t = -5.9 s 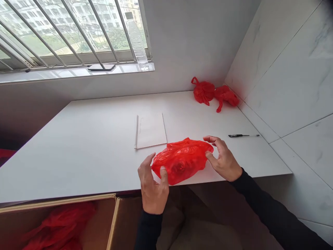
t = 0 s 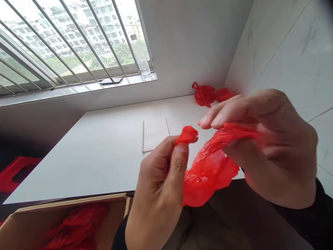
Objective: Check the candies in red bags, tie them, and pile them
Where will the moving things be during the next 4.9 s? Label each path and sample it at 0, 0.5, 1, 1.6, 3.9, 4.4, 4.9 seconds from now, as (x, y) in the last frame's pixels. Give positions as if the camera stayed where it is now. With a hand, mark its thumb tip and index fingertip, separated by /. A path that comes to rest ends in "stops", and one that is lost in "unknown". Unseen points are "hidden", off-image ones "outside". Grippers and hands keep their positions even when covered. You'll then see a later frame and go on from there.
red plastic bag of candies: (209, 174) (188, 165) (187, 166) (185, 166) outside outside outside
left hand: (193, 151)/(202, 149) (180, 139)/(185, 156) (170, 160)/(184, 149) (156, 167)/(156, 157) outside outside unknown
right hand: (218, 135)/(224, 137) (193, 143)/(190, 143) (188, 140)/(179, 143) (202, 143)/(202, 147) unknown

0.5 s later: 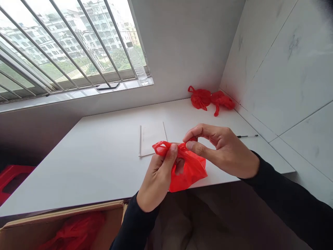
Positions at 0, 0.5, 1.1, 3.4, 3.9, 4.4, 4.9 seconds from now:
red plastic bag of candies: (186, 169) (185, 170) (183, 170) outside outside stops
red plastic bag of candies: hidden hidden hidden outside outside outside (81, 202)
left hand: (176, 145)/(182, 161) (167, 165)/(181, 154) (154, 172)/(154, 161) outside outside unknown
right hand: (189, 148)/(186, 148) (185, 145)/(176, 147) (199, 146)/(199, 150) unknown

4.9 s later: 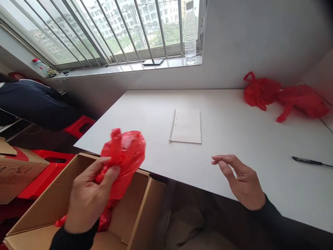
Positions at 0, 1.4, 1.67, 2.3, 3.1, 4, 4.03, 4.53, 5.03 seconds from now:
red plastic bag of candies: (123, 160) (228, 163) (225, 162) (227, 186) (222, 181) (218, 179) (218, 179) (228, 190) (230, 190)
red candy packet with white edges: hidden hidden hidden hidden hidden (224, 172) (225, 172) (233, 178) (234, 180)
left hand: (117, 166)/(114, 166) (197, 159)/(206, 151) (193, 162)/(195, 151) (197, 184)/(201, 178) (217, 198)/(216, 194) (195, 178)/(179, 149) (198, 178)/(181, 149) (217, 179)/(191, 149) (216, 179)/(199, 152)
right hand: (221, 162)/(213, 160) (241, 169)/(230, 162) (238, 174)/(229, 170) (235, 178)/(228, 172) (232, 178)/(229, 173) (239, 175)/(238, 171) (240, 175)/(239, 172) (238, 177)/(232, 161) (235, 179)/(230, 165)

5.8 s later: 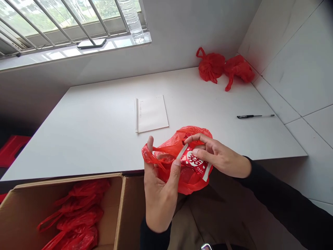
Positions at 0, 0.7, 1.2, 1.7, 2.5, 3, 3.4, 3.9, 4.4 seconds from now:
red plastic bag of candies: (184, 163) (184, 161) (173, 155) (175, 159) (175, 164) (173, 164) (174, 164) (177, 169) (175, 168)
red candy packet with white edges: (195, 161) (196, 161) (194, 144) hidden hidden hidden hidden hidden hidden
right hand: (192, 151)/(186, 146) (191, 151)/(184, 149) (196, 146)/(189, 133) (195, 152)/(195, 149) (189, 159)/(184, 153) (194, 158)/(188, 159) (195, 156)/(189, 157) (191, 165)/(193, 164) (182, 165)/(174, 159)

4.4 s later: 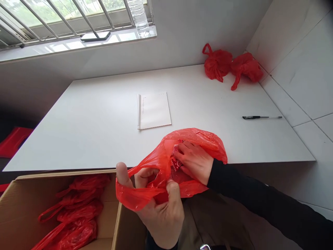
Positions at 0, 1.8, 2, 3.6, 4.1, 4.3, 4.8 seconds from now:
red plastic bag of candies: (177, 167) hidden (183, 161) (185, 162) (184, 162) (184, 162) (186, 160)
red 520 candy packet: hidden (186, 151) (187, 152) (188, 160) (189, 162) (191, 160) (193, 166)
right hand: (183, 163)/(176, 157) (192, 154)/(185, 138) (193, 153)/(185, 138) (194, 158)/(185, 150) (193, 158)/(184, 151) (195, 151)/(189, 145) (190, 152)/(184, 148)

